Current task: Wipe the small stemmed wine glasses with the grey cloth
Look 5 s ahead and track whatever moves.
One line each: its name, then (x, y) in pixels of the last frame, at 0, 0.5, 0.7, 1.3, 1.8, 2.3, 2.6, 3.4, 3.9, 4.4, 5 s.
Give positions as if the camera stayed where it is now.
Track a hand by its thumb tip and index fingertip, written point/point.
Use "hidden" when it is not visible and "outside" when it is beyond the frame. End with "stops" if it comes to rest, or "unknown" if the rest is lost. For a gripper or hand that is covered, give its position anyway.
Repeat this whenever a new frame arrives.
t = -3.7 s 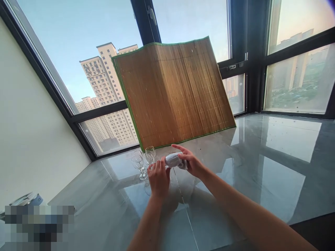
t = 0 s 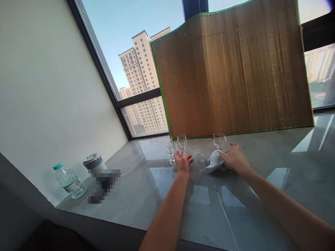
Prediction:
grey cloth: (215, 161) (215, 163) (215, 163) (213, 161) (207, 158) (206, 155) (204, 154) (202, 154) (205, 154) (227, 141) (207, 159)
small stemmed wine glass: (220, 144) (219, 144) (219, 143) (217, 138) (223, 136) stops
small stemmed wine glass: (181, 148) (182, 147) (182, 148) (181, 147) (192, 151) (195, 152) (192, 152) (193, 155) (195, 156) (186, 148) (191, 150)
left hand: (188, 153)/(180, 150) (190, 154)/(181, 151) (190, 154)/(181, 151) (181, 147)/(182, 151) (196, 154)/(192, 149) (200, 155)/(196, 149) (198, 153)/(192, 148) (201, 155)/(198, 155) (199, 152)/(198, 157) (179, 145)/(188, 149) (185, 147)/(194, 150)

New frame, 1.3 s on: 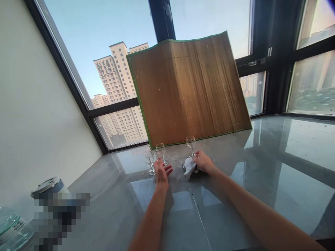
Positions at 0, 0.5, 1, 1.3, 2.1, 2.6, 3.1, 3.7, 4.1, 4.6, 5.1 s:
grey cloth: (189, 167) (182, 166) (181, 162) (180, 162) (178, 162) (181, 162) (197, 148) (183, 166) stops
small stemmed wine glass: (160, 157) (170, 160) (172, 161) (170, 161) (171, 164) (172, 164) (164, 157) (169, 159) stops
left hand: (159, 157)/(161, 160) (174, 162)/(170, 157) (177, 163)/(173, 158) (175, 161)/(170, 157) (178, 163)/(175, 163) (175, 160)/(175, 166) (157, 155)/(166, 159) (163, 157)/(172, 159) (164, 157)/(174, 158) (161, 159)/(168, 154) (159, 156)/(172, 157)
right hand: (195, 159)/(195, 155) (185, 157)/(184, 148) (186, 157)/(185, 147) (180, 165)/(180, 149) (180, 167)/(176, 153) (183, 159)/(178, 153) (190, 148)/(186, 146) (179, 166)/(180, 151) (175, 173)/(176, 153) (179, 167)/(179, 155) (178, 169)/(177, 155)

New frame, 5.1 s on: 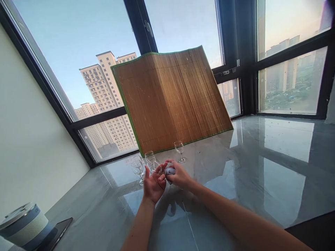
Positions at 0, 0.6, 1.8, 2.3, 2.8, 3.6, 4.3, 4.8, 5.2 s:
grey cloth: (170, 172) (172, 171) (186, 167) (188, 165) (190, 153) (168, 171) (170, 168) (171, 163) (168, 167)
small stemmed wine glass: (155, 167) (162, 170) (183, 155) stops
small stemmed wine glass: (139, 172) (139, 172) (139, 172) (140, 170) (140, 169) (152, 165) (160, 168) stops
left hand: (148, 165)/(160, 165) (159, 165)/(169, 165) (136, 173)/(126, 175) (140, 171)/(129, 175) (143, 170)/(136, 171) (164, 173)/(156, 165) (164, 175)/(160, 165) (165, 176)/(162, 165) (161, 175)/(159, 165)
right hand: (167, 176)/(166, 162) (168, 175)/(167, 159) (181, 161)/(186, 153) (183, 160)/(189, 151) (186, 153)/(195, 144) (170, 171)/(168, 158) (168, 171)/(170, 157) (170, 166)/(174, 151) (169, 172)/(167, 157)

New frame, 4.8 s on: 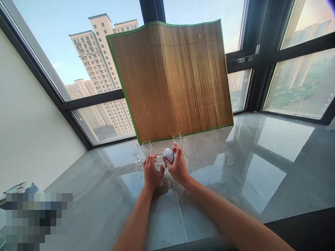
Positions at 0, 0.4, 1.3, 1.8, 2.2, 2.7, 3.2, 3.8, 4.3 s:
grey cloth: (168, 155) (165, 159) (162, 159) (160, 164) (160, 167) (160, 162) stops
left hand: (160, 166)/(158, 156) (157, 165)/(156, 155) (156, 164)/(155, 155) (155, 166)/(155, 157) (157, 169)/(159, 159) (157, 167)/(156, 157) (152, 166)/(155, 155) (153, 167)/(156, 155) (151, 169)/(154, 157)
right hand: (167, 158)/(172, 144) (165, 164)/(164, 149) (165, 162)/(165, 151) (165, 168)/(162, 155) (164, 173)/(159, 156) (166, 164)/(165, 149) (164, 164)/(165, 151) (164, 171)/(157, 154) (162, 167)/(158, 153)

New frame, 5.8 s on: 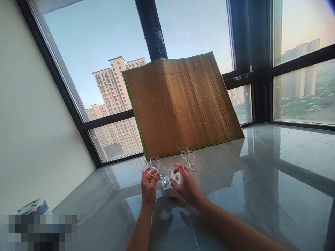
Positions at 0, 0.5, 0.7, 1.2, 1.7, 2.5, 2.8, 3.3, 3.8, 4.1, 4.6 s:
grey cloth: (172, 181) (175, 190) (176, 196) (178, 188) (176, 195) (173, 196) (173, 196) (166, 195) (168, 197) (167, 192) (172, 180)
small stemmed wine glass: (154, 172) (166, 173) (170, 174) (195, 160) (194, 164) (196, 170) stops
small stemmed wine glass: (143, 168) (143, 168) (143, 168) (143, 168) (143, 168) (143, 168) (142, 170) (142, 168) (143, 170) (145, 171) (152, 177)
left hand: (157, 172)/(151, 168) (171, 179)/(165, 166) (173, 182)/(163, 165) (173, 183)/(174, 177) (169, 180)/(168, 193) (153, 177)/(157, 181) (145, 177)/(142, 174) (142, 176)/(139, 174) (145, 176)/(143, 173) (145, 174)/(146, 174) (154, 173)/(152, 175)
right hand: (173, 179)/(173, 166) (170, 183)/(171, 166) (171, 184)/(170, 167) (189, 165)/(195, 154) (192, 170)/(196, 158) (197, 172)/(204, 159) (189, 178)/(188, 166) (170, 202)/(164, 179) (173, 208)/(163, 185) (177, 197)/(165, 181) (176, 186)/(172, 170)

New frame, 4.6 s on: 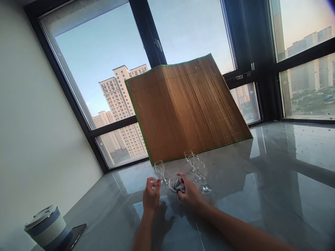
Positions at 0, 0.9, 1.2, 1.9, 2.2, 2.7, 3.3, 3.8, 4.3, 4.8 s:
grey cloth: (177, 185) (177, 186) (177, 191) (174, 187) (170, 186) (172, 188) (172, 188) (170, 187) (172, 187) (175, 204)
small stemmed wine glass: (156, 183) (161, 185) (163, 185) (165, 186) (163, 185) (166, 187) (165, 187) (165, 186) (159, 184) (155, 182)
left hand: (158, 179)/(157, 181) (167, 195)/(164, 181) (172, 194)/(165, 180) (176, 195)/(168, 180) (172, 190)/(164, 178) (174, 194)/(170, 182) (174, 195)/(169, 180) (174, 194)/(168, 180) (167, 185)/(157, 177) (150, 177)/(158, 178)
right hand: (182, 192)/(176, 175) (183, 189)/(177, 175) (180, 190)/(179, 173) (182, 191)/(178, 173) (181, 195)/(173, 172) (180, 204)/(170, 176) (179, 200)/(170, 176) (174, 194)/(170, 180) (174, 192)/(173, 177) (174, 196)/(172, 176)

